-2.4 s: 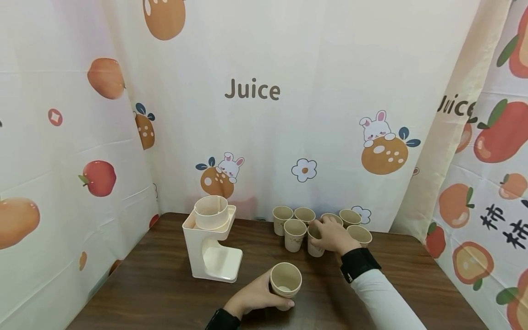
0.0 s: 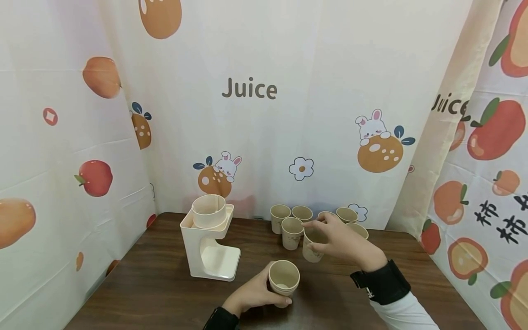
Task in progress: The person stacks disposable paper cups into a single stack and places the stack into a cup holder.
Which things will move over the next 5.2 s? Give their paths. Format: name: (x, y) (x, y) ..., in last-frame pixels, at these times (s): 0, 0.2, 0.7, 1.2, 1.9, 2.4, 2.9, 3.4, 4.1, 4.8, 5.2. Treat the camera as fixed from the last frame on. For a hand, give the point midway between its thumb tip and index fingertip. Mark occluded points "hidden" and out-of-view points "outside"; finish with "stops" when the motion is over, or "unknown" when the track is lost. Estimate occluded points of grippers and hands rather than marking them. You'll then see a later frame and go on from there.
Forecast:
brown paper cup: (314, 245) (313, 245) (308, 246) (303, 250) (289, 264) (286, 269) (284, 277) stops
right hand: (307, 238) (307, 238) (302, 241) (297, 247) (281, 262) (277, 267) (274, 277) (274, 282) (274, 282) (276, 268) (284, 255)

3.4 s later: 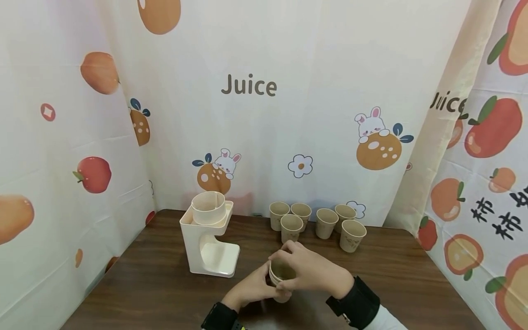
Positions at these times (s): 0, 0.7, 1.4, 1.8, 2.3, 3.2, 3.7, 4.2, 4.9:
brown paper cup: (290, 229) (290, 229) (290, 229) (290, 229) (290, 229) (289, 230) (288, 230) (290, 234) (293, 241)
right hand: (274, 278) (274, 278) (276, 265) (284, 252) (289, 235) (283, 225) (282, 225) (282, 229) (286, 238)

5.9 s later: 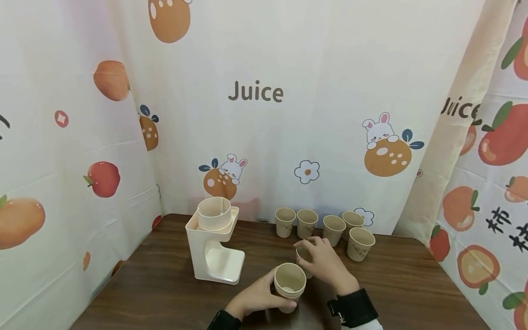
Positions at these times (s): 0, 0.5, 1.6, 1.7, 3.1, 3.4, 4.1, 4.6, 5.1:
brown paper cup: (305, 260) (306, 261) (312, 252) (313, 252) (293, 269) (293, 272) (291, 279) stops
right hand: (297, 255) (297, 256) (304, 247) (305, 247) (282, 272) (281, 277) (281, 282) (281, 279) (305, 256)

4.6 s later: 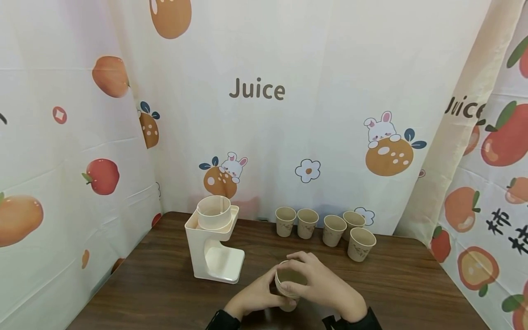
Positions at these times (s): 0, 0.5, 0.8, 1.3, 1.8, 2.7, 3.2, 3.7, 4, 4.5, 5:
brown paper cup: (361, 245) (361, 245) (361, 245) (361, 245) (357, 246) (356, 248) (355, 253) (354, 256) (353, 257) (352, 257) (348, 251)
right hand: (282, 280) (305, 256) (321, 248) (340, 240) (351, 235) (351, 236) (349, 243) (348, 246) (348, 247) (346, 247) (341, 242)

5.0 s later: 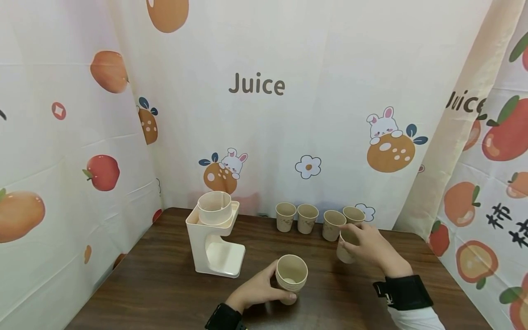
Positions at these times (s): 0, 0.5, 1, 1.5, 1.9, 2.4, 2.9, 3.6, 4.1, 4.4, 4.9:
brown paper cup: (348, 246) (338, 245) (329, 246) (317, 251) (305, 257) (296, 259) (293, 264) (291, 271) stops
right hand: (341, 237) (332, 235) (322, 239) (311, 246) (298, 253) (289, 256) (285, 261) (282, 272) stops

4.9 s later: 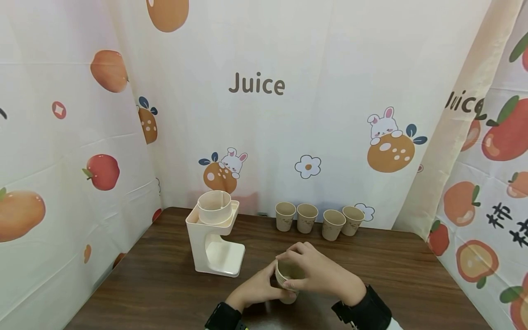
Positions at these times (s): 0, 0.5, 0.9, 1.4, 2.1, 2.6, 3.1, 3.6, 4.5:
brown paper cup: (333, 225) (333, 225) (333, 225) (333, 225) (333, 225) (331, 223) (331, 224) (331, 224) (330, 238)
right hand: (281, 275) (291, 262) (306, 250) (318, 243) (331, 223) (331, 218) (327, 214) (326, 216) (323, 231)

